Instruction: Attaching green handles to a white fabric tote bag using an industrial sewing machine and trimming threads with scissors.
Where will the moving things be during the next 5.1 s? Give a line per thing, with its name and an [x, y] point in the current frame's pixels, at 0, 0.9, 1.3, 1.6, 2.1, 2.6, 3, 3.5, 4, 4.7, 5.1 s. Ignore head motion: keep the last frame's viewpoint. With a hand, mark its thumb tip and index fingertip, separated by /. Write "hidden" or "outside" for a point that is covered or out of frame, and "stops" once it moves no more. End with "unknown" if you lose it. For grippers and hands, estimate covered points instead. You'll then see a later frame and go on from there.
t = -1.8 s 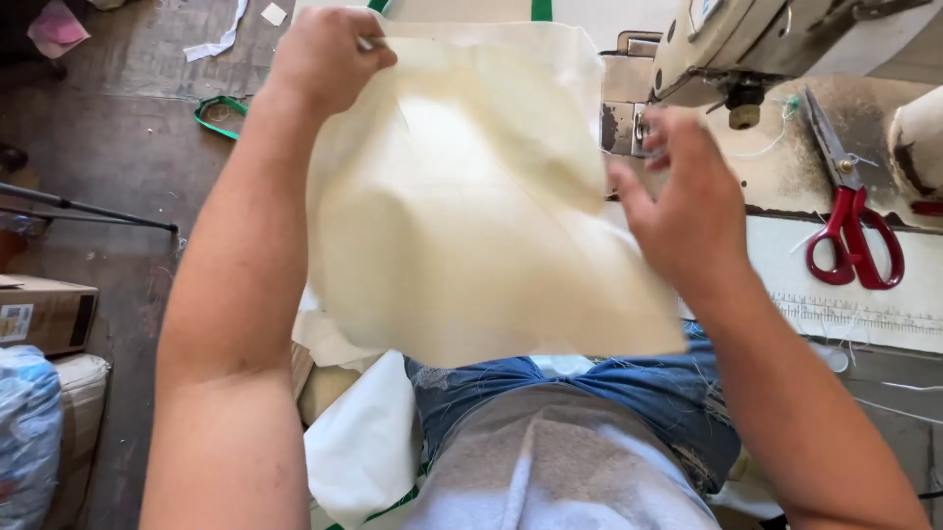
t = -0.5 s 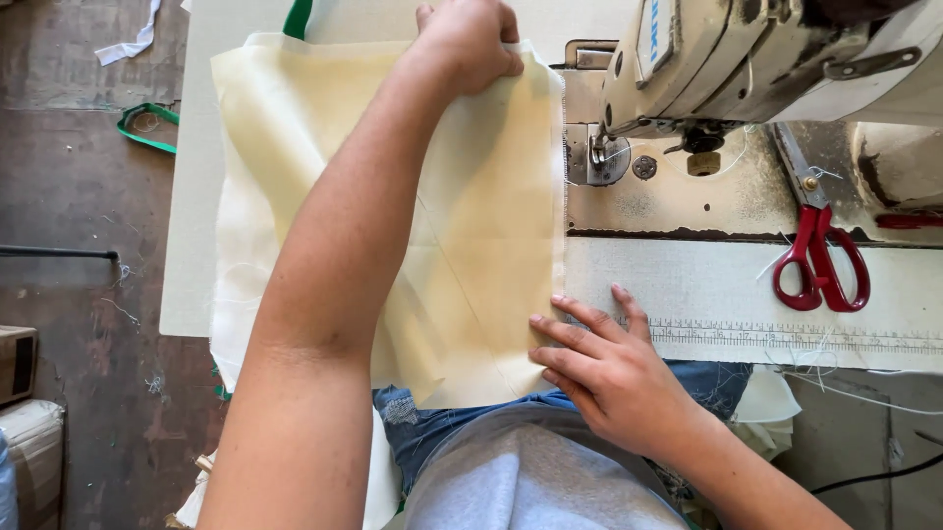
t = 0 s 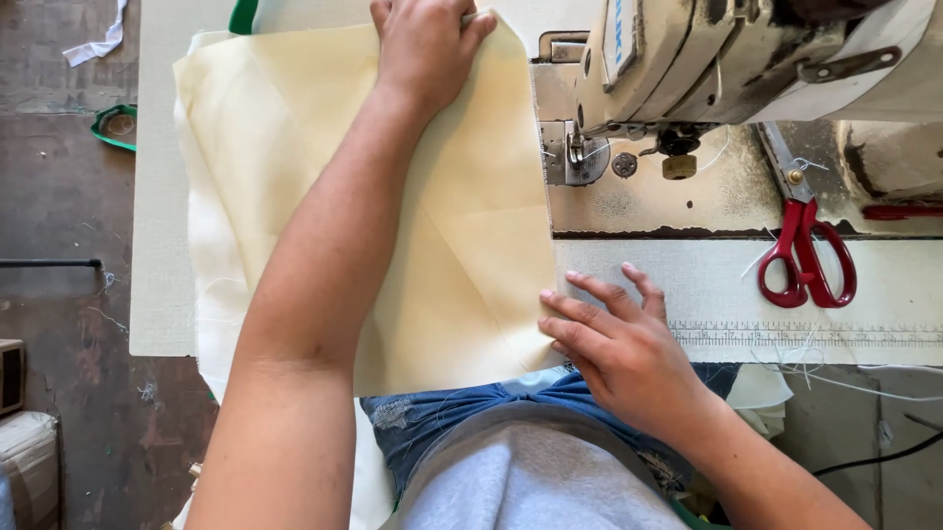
cream fabric bag panel: [398, 213] [396, 212] [391, 210] [392, 214] [411, 220] [412, 219] [416, 216] [402, 210] [404, 222] [388, 250] [365, 234]
left hand: [488, 20]/[466, 37] [231, 101]/[198, 112] [201, 49]/[182, 69] [118, 301]/[125, 352] [248, 339]/[219, 327] [240, 382]/[228, 363] [263, 376]/[224, 357] [261, 379]/[223, 360] [175, 393]/[227, 368] [207, 352]/[208, 355] [199, 346]/[198, 372]
right hand: [558, 341]/[542, 331] [541, 328]/[534, 291] [540, 331]/[534, 296] [546, 325]/[538, 286] [553, 318]/[546, 285] [556, 316]/[547, 285] [556, 315]/[548, 282] [550, 317]/[543, 285] [548, 315]/[545, 282] [538, 305]/[532, 275] [556, 310]/[539, 290]

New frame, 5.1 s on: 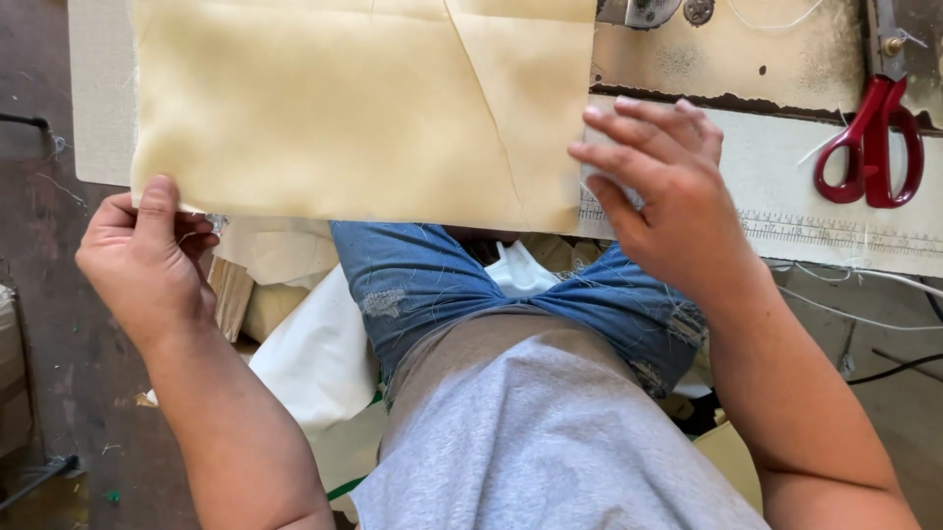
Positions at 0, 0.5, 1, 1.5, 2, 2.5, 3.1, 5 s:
cream fabric bag panel: [365, 81] [363, 81] [366, 73] [357, 88] [357, 102] [443, 70] [418, 93] [374, 14]
left hand: [165, 179]/[164, 211] [166, 180]/[169, 215] [161, 197]/[167, 228] [154, 199]/[155, 233] [157, 196]/[160, 230] [81, 207]/[181, 205] [264, 135]/[219, 98] outside
right hand: [587, 178]/[571, 153] [568, 84]/[588, 39] [564, 47]/[591, 27] [559, 39]/[588, 50] [555, 23]/[583, 40] [530, 176]/[543, 123] [528, 173]/[542, 123] [595, 202]/[616, 156]

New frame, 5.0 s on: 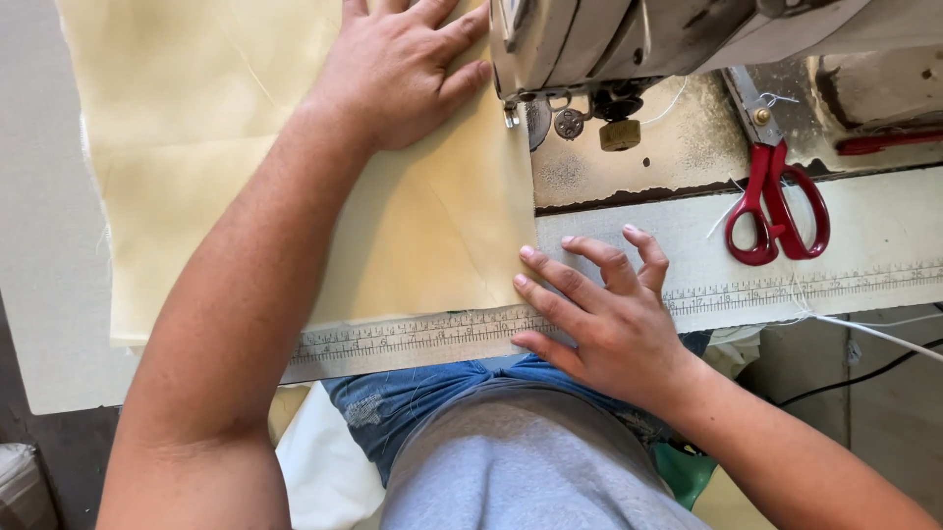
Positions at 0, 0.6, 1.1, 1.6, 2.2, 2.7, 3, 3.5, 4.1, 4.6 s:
cream fabric bag panel: [302, 132] [405, 254] [339, 150] stops
white hemmed fabric strip: hidden hidden hidden hidden hidden hidden [237, 449] [413, 432] [642, 443] [744, 309]
right hand: [510, 337]/[520, 286] [516, 322]/[531, 276] [547, 327]/[549, 318] [387, 344]/[369, 326] [384, 340]/[368, 334] [370, 384]/[368, 350] [363, 460]/[370, 395] [477, 443]/[451, 396] [681, 410]/[685, 431] [798, 317]/[760, 305]

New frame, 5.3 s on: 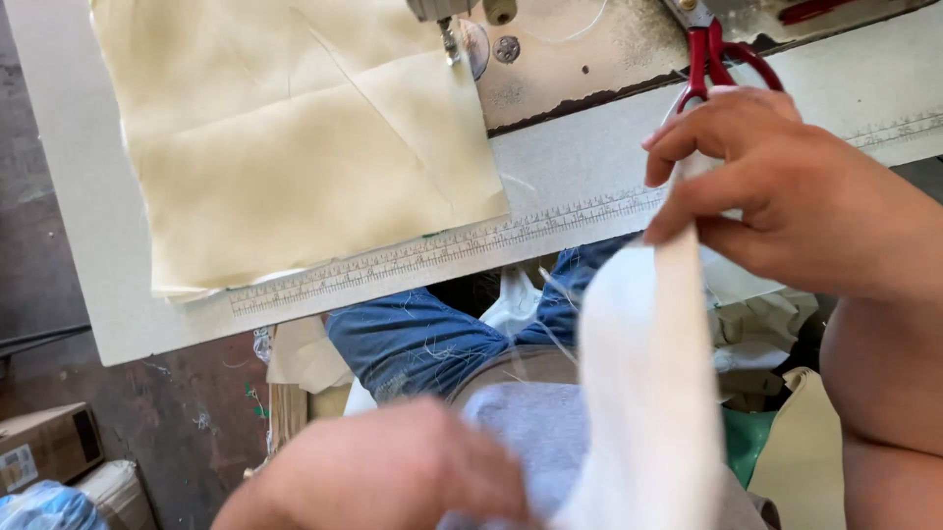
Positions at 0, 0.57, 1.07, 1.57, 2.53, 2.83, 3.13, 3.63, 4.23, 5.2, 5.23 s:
white hemmed fabric strip: [648, 375] [620, 295] [551, 205] [549, 209] [323, 464] [261, 248] [278, 178] [294, 184] [288, 167] stops
left hand: [501, 521]/[482, 468] [486, 190]/[482, 193] [384, 172]/[376, 179] [396, 176]/[382, 188] [112, 411]/[150, 384] outside [87, 142]/[86, 147] [414, 88]/[404, 55] [418, 80]/[405, 73] stops
right hand: [680, 224]/[659, 248] [698, 326]/[595, 162] [641, 146]/[648, 94] [498, 143]/[505, 142] [439, 361]/[430, 364] [538, 155]/[534, 150] [462, 96]/[476, 113] [518, 141]/[506, 112] [501, 192]/[487, 189] [502, 177]/[486, 171] [498, 179]/[486, 173]

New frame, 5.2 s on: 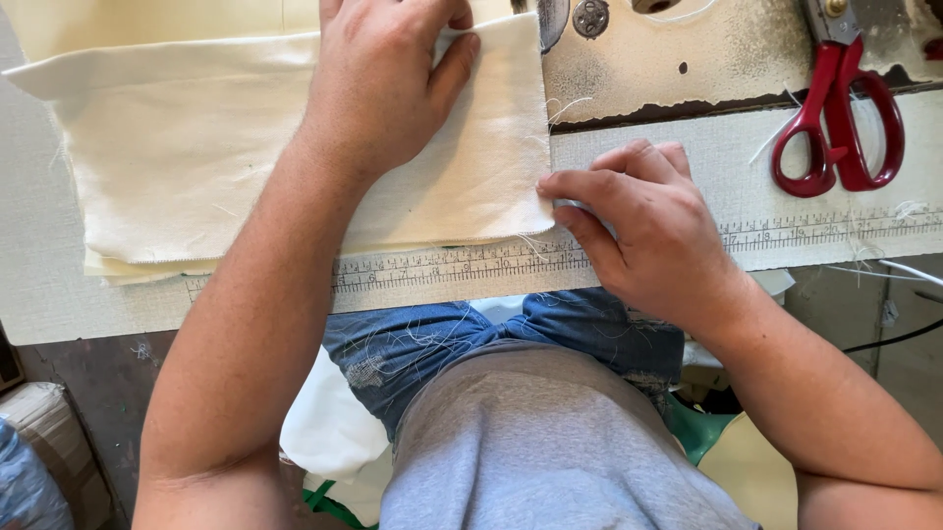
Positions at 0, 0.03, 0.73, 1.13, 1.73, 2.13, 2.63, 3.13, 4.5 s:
cream fabric bag panel: [221, 18] [221, 18] [221, 18] outside outside outside outside [219, 1] outside
white hemmed fabric strip: [287, 144] [287, 142] [290, 150] [283, 150] [283, 139] [282, 135] [283, 137] [279, 137] [255, 36]
left hand: [467, 40]/[458, 35] [467, 40]/[456, 35] [517, 104]/[517, 68] [524, 147]/[520, 48] [522, 153]/[519, 36] [520, 159]/[522, 41] [523, 167]/[511, 76] [523, 184]/[516, 76] [509, 133]/outside
right hand: [562, 202]/[545, 191] [556, 202]/[544, 193] [533, 214]/[526, 109] [538, 217]/[524, 105] [530, 211]/[520, 60] outside [573, 26]/[560, 17] [566, 226]/[533, 212] outside

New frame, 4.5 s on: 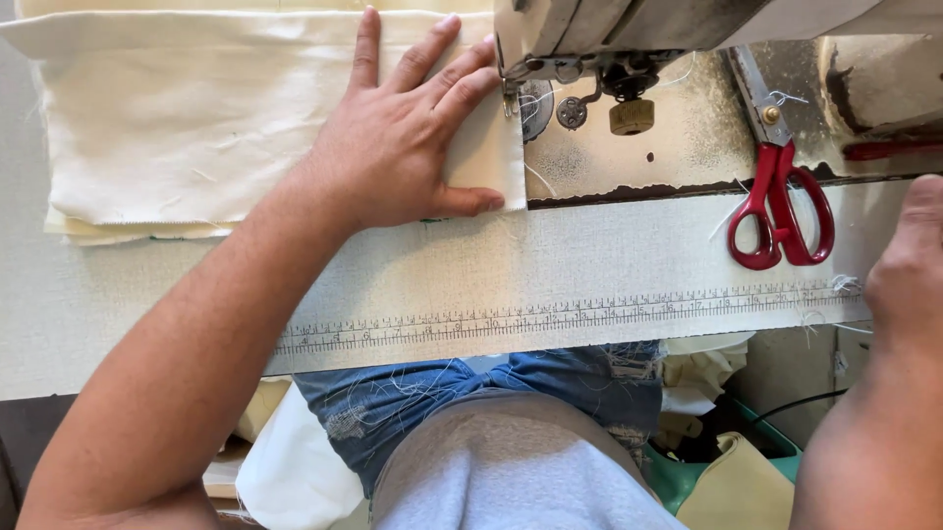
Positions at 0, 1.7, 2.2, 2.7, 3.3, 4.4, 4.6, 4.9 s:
cream fabric bag panel: [250, 7] outside outside [56, 137] [40, 299] [26, 308] [19, 305] outside
white hemmed fabric strip: [280, 118] [243, 32] [178, 41] [173, 275] [297, 322] [306, 314] [301, 313] [288, 322]
red-handled scissors: [774, 150] [774, 150] [774, 150] [770, 165] [741, 258] [417, 296] [373, 273] [473, 254]
left hand: [505, 207]/[495, 66] [482, 25]/outside outside [323, 159]/[239, 76] [318, 262]/[243, 172] [343, 298]/[223, 208] [348, 292]/[217, 207] [306, 320]/[244, 221]

